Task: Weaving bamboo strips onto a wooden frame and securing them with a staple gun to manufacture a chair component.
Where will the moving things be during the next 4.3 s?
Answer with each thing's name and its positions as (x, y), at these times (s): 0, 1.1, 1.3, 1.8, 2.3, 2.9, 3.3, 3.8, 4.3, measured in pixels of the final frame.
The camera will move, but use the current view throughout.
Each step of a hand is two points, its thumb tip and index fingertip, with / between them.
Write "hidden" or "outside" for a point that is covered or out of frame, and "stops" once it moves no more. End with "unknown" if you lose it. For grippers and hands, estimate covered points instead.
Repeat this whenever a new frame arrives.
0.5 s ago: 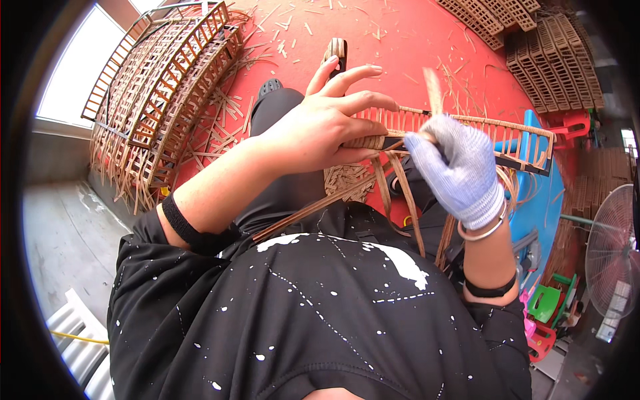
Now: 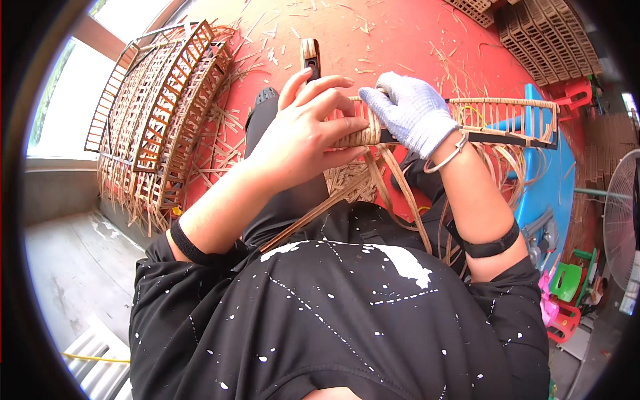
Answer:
woven bamboo chair frame with black rim: (450, 118) (447, 126) (447, 129) (447, 131) (444, 106) (439, 97) (423, 87) (410, 81) (416, 87)
long bamboo weaving strip: (388, 160) (368, 173) (358, 183) (359, 188) (371, 157) (376, 134) (377, 134) (349, 140) (343, 157)
left hand: (353, 150)/(361, 126) (353, 141)/(362, 117) (350, 146)/(360, 121) (358, 153)/(361, 126) (351, 94)/(364, 70) (339, 81)/(360, 66) (368, 38)/(338, 42) (327, 28)/(332, 21) (327, 26)/(326, 16)
right hand: (362, 93)/(381, 98) (371, 156)/(366, 145) (357, 153)/(351, 152) (369, 164)/(362, 164) (376, 86)/(365, 106) (367, 78)/(355, 103) (438, 95)/(419, 96) (561, 255)/(555, 251) (544, 250)/(533, 246)

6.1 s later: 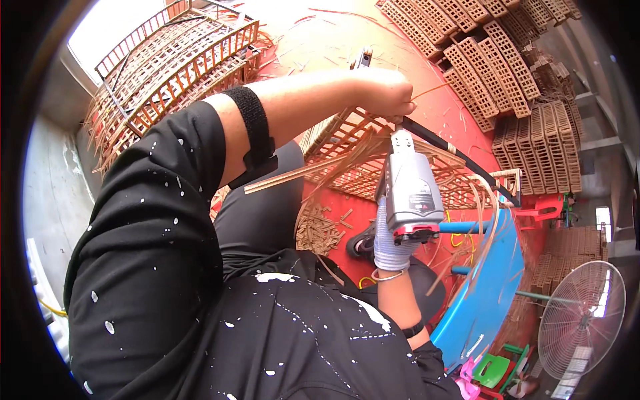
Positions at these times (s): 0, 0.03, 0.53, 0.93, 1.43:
woven bamboo chair frame with black rim: (385, 160) (384, 160) (380, 161) (390, 160) (413, 169)
grey pneumatic staple gun: (409, 188) (409, 187) (402, 186) (438, 194) (579, 316)
left hand: (411, 109)/(385, 112) (410, 108)/(385, 112) (414, 110)/(385, 115) (416, 111)/(383, 108) (390, 102)/(370, 102)
right hand: (381, 203)/(398, 192) (382, 203)/(398, 191) (390, 203)/(393, 184) (408, 205)/(428, 197) (558, 322)/(550, 323)

